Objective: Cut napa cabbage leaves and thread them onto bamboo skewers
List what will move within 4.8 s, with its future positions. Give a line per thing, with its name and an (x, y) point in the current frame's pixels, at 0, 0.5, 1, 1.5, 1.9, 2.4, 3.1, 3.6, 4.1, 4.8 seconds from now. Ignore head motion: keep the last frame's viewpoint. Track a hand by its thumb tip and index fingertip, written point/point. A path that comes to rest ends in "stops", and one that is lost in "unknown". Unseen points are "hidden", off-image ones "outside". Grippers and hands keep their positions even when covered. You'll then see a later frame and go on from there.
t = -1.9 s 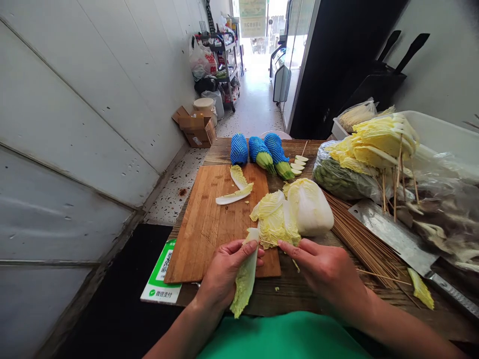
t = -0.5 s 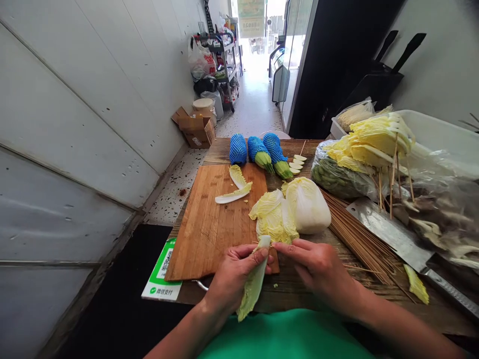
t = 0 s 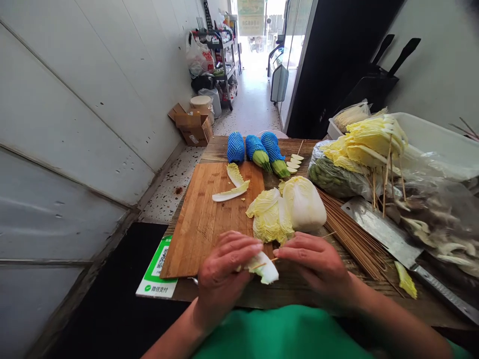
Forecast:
napa cabbage leaf with a broad white rib: (262, 266) (240, 237) (231, 232) (233, 228) (235, 230) (234, 230) (233, 233) stops
bamboo skewer: (275, 259) (250, 253) (249, 259) (239, 257) (239, 257) (240, 256) (240, 257) stops
left hand: (258, 263)/(260, 249) (243, 262)/(246, 259) (226, 255)/(228, 252) (227, 251)/(230, 249) (225, 251)/(230, 249) (227, 252)/(232, 250) (231, 255)/(236, 254) (233, 257)/(240, 256) stops
right hand: (288, 260)/(273, 256) (258, 264)/(251, 254) (264, 275)/(250, 259) (257, 269)/(244, 258) (256, 270)/(242, 258) (256, 270)/(244, 257) (257, 271)/(243, 259) (256, 272)/(241, 261) stops

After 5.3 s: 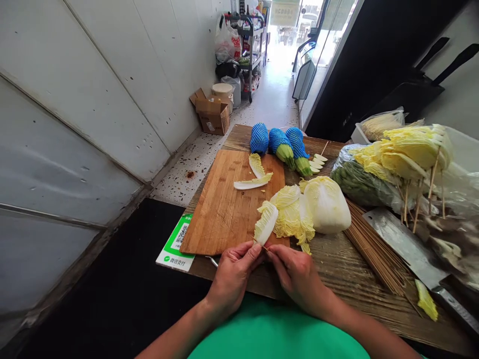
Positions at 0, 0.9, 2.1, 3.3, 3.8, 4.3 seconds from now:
napa cabbage leaf with a broad white rib: (266, 223) (280, 226) (283, 232) (279, 228) (278, 227) (278, 236)
bamboo skewer: (266, 249) (256, 229) (263, 231) (255, 233) (250, 230) (250, 243)
long narrow napa cabbage leaf: hidden hidden (228, 209) (248, 217) (247, 225) (238, 239)
left hand: (264, 245)/(271, 244) (259, 240)/(260, 224) (223, 195)/(224, 182) (245, 239)/(236, 223) (231, 246)/(230, 238) (219, 256)/(215, 241)
right hand: (271, 255)/(263, 256) (288, 258)/(279, 259) (296, 261)/(287, 257) (285, 258)/(277, 256) (284, 255)/(280, 259) (285, 267)/(279, 268)

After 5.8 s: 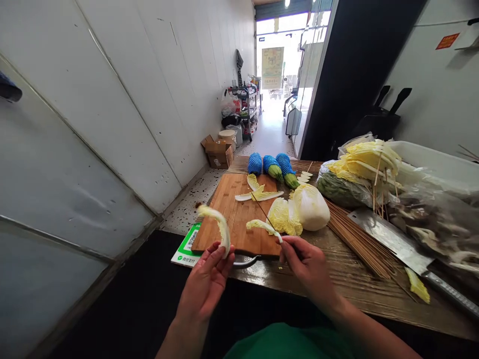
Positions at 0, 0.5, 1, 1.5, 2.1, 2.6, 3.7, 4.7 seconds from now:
napa cabbage leaf with a broad white rib: (263, 227) (267, 236) (273, 239) (324, 227) (314, 223) (294, 223) (265, 247) (270, 251)
bamboo skewer: (266, 216) (270, 220) (294, 236) (346, 229) (322, 217) (278, 222) (249, 263) (249, 271)
long narrow napa cabbage leaf: (219, 222) (239, 232) (237, 224) (249, 177) (248, 217) (243, 213) stops
pale curved napa cabbage leaf: (248, 195) (248, 195) (248, 195) (248, 195) (248, 195) (249, 177) (252, 255) (256, 250)
left hand: (223, 251)/(219, 243) (257, 253)/(253, 246) (251, 246)/(246, 243) (237, 194)/(238, 184) (233, 213)/(234, 207) (244, 190)/(239, 191) (258, 273)/(257, 267) (263, 278)/(266, 268)
right hand: (282, 245)/(276, 246) (282, 249)/(276, 254) (297, 260)/(289, 262) (346, 264)/(340, 257) (329, 252)/(322, 247) (301, 247)/(292, 242) (276, 277)/(271, 272) (285, 283)/(276, 273)

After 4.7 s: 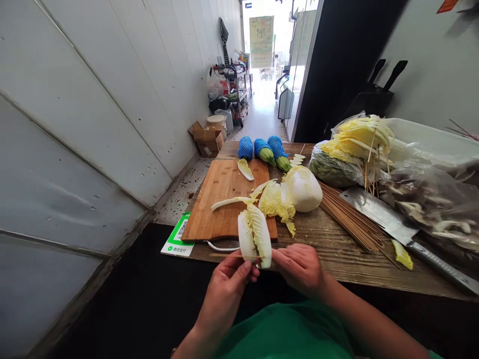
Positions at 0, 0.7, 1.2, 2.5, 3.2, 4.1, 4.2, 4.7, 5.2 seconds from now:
napa cabbage leaf with a broad white rib: (261, 235) (257, 235) (294, 225) (314, 217) (313, 210) (308, 213) (306, 214) (275, 227) (270, 231)
bamboo skewer: (239, 256) (245, 250) (290, 244) (311, 216) (307, 207) (293, 208) (291, 211) (254, 238) (246, 247)
pale curved napa cabbage leaf: (246, 235) (250, 237) (246, 217) (235, 198) (235, 197) (236, 195) (237, 195) (242, 221) (247, 226)
left hand: (253, 262)/(256, 252) (258, 259)/(259, 251) (238, 242)/(235, 226) (222, 205)/(222, 200) (222, 207)/(221, 199) unknown
right hand: (276, 265)/(267, 256) (268, 258)/(262, 254) (319, 257)/(309, 251) (333, 237)/(326, 232) (330, 234)/(324, 228) (320, 237)/(313, 229) (317, 240)/(310, 231) (282, 256)/(276, 253) (278, 263)/(270, 258)

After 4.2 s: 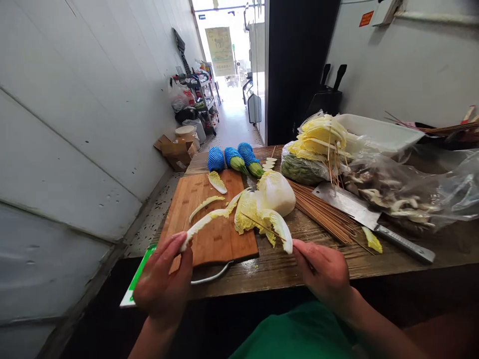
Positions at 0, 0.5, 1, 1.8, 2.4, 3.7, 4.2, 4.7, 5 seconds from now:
napa cabbage leaf with a broad white rib: (280, 227) (254, 245) (247, 253) (227, 256) (230, 249) (303, 208) (301, 212) stops
bamboo skewer: (265, 227) (232, 265) (222, 279) (204, 277) (216, 247) (313, 205) (311, 210) stops
pale curved napa cabbage leaf: (205, 220) (215, 249) (222, 254) (218, 262) (214, 271) (215, 203) (185, 172) (203, 180) (201, 178)
left hand: (192, 250)/(186, 235) (210, 277)/(197, 259) (211, 282)/(206, 265) (213, 290)/(206, 276) (221, 296)/(219, 284) (204, 212)/(201, 205) (191, 184)/(194, 188) (212, 189)/(209, 191) (212, 189)/(209, 191)
right hand: (294, 254)/(286, 246) (263, 279)/(258, 276) (259, 289)/(251, 285) (237, 286)/(236, 290) (250, 270)/(240, 264) (323, 235)/(321, 228) (322, 238)/(319, 231) stops

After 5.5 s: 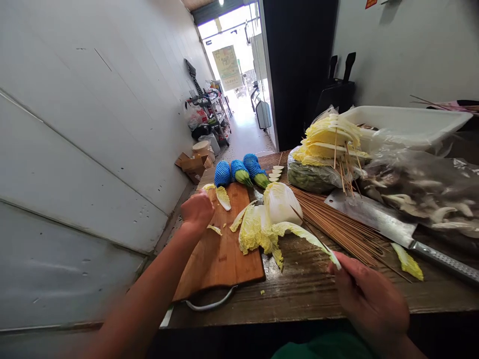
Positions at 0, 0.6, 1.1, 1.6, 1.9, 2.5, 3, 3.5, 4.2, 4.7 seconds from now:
napa cabbage leaf with a broad white rib: (307, 236) (311, 235) (310, 234) (307, 234) (308, 235) (309, 235) (292, 241) (210, 259) (219, 269) (224, 271)
bamboo skewer: (313, 232) (317, 232) (315, 229) (312, 231) (312, 231) (313, 232) (278, 236) (207, 278) (217, 296) (219, 296)
pale curved napa cabbage leaf: (208, 188) (210, 196) (213, 199) (214, 200) (215, 197) (214, 196) (214, 203) stops
small yellow napa cabbage leaf: (223, 197) (223, 197) (223, 197) (223, 197) (223, 197) (223, 197) (222, 195) (207, 274) (199, 274) (195, 271)
left hand: (212, 204)/(209, 199) (220, 199)/(220, 201) (225, 204)/(224, 205) (225, 203)/(223, 205) (220, 207)/(215, 202) (226, 205)/(221, 205) (221, 209)/(221, 208) (196, 295)/(198, 290) (189, 312)/(184, 311) (181, 308)/(182, 307)
right hand: (335, 266)/(325, 256) (339, 264)/(330, 255) (337, 263)/(330, 255) (336, 263)/(328, 254) (335, 264)/(329, 255) (335, 264)/(327, 254) (310, 267)/(302, 258) (231, 291)/(222, 282) (239, 297)/(236, 299) (244, 295)/(238, 299)

